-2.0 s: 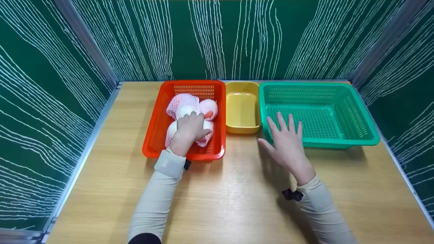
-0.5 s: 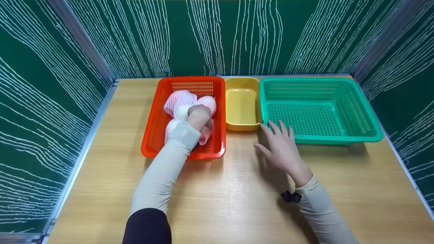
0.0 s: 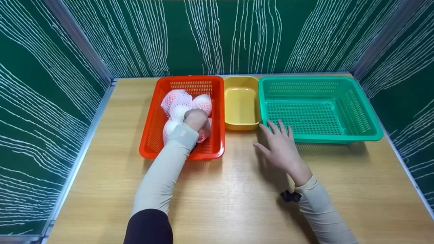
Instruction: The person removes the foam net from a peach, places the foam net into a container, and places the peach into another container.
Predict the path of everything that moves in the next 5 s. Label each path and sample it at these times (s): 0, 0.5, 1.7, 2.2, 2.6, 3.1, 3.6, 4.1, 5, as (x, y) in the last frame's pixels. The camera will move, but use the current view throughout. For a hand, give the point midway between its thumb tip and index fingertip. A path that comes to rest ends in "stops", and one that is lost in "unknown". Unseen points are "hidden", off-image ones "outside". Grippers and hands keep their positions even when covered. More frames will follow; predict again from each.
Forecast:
peach: (203, 131) (203, 129) (220, 129) (246, 158) (251, 162) (249, 166) (247, 166) (246, 158) (249, 161)
white foam net: (204, 131) (205, 129) (225, 128) (251, 156) (256, 160) (254, 165) (252, 165) (248, 159) (253, 162)
right hand: (266, 133) (268, 132) (270, 140) (278, 144) (282, 145) (273, 152) (271, 155) (271, 156) (277, 158)

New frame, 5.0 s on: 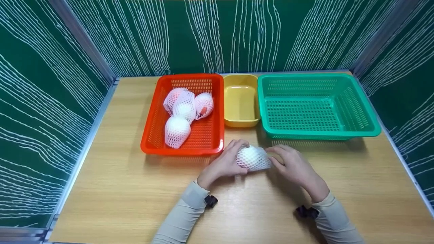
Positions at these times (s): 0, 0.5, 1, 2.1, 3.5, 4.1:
peach: (248, 157) (247, 159) (248, 158) (250, 162) (267, 162) (278, 164)
left hand: (257, 156) (256, 159) (257, 159) (260, 161) (246, 156) (241, 156)
right hand: (276, 154) (282, 155) (283, 159) (265, 163) (280, 162) (288, 165)

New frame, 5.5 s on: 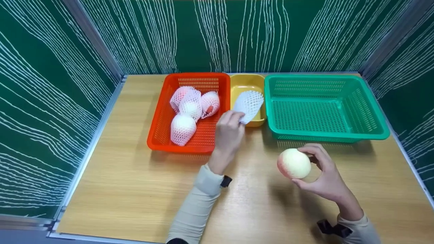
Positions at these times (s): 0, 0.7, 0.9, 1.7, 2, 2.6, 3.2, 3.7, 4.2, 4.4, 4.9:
peach: (294, 164) (292, 164) (290, 163) (290, 162) (290, 161) (291, 159) (293, 159) (293, 156) (295, 151) (296, 150) (295, 147)
left hand: (250, 116) (261, 105) (262, 103) (266, 115) (267, 117) (267, 112) (267, 113) (265, 113) (269, 119) (268, 123) (253, 132)
right hand: (304, 165) (302, 165) (300, 164) (300, 162) (300, 162) (301, 159) (303, 159) (304, 155) (303, 151) (305, 150) (301, 145)

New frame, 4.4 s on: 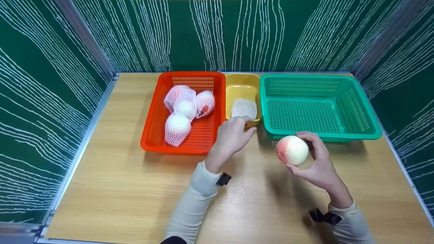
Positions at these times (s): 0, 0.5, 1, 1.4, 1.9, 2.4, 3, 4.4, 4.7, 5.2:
peach: (292, 150) (290, 148) (292, 142) (299, 118) (292, 83) (284, 87) (276, 95) (276, 99) stops
left hand: (264, 124) (249, 133) (247, 133) (244, 135) (244, 137) stops
right hand: (301, 151) (297, 146) (299, 137) (304, 114) (296, 76) (290, 80) (282, 90) (283, 93) (289, 91) (306, 89)

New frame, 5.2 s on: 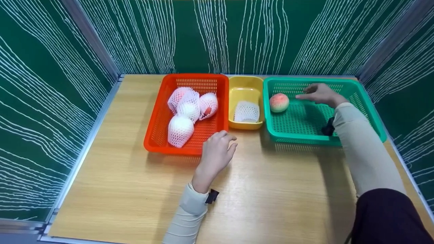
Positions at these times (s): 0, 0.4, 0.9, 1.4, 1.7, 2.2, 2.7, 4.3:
left hand: (245, 140) (245, 142) (239, 146) (230, 153) (229, 157) (219, 146) (215, 119) (198, 107)
right hand: (309, 92) (309, 90) (305, 104) (292, 127) (280, 137) (237, 150) (227, 155) (223, 150)

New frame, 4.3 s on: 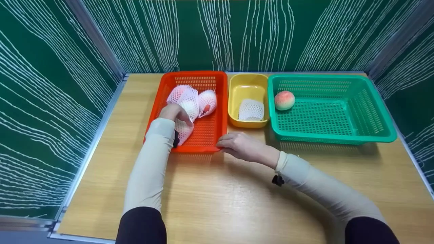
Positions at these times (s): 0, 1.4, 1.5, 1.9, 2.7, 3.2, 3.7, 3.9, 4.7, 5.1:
peach wrapped in foam net: (182, 128) (175, 122) (175, 122) (173, 118) (192, 113) (213, 113) (233, 125) (240, 131) (254, 152) (254, 156)
left hand: (201, 106) (195, 110) (195, 112) (184, 114) (200, 113) (220, 115) (238, 126) (245, 131) (260, 151) (260, 155)
right hand: (227, 149) (222, 146) (222, 146) (219, 146) (236, 150) (256, 143) (267, 143) (272, 144) (288, 144) (285, 151)

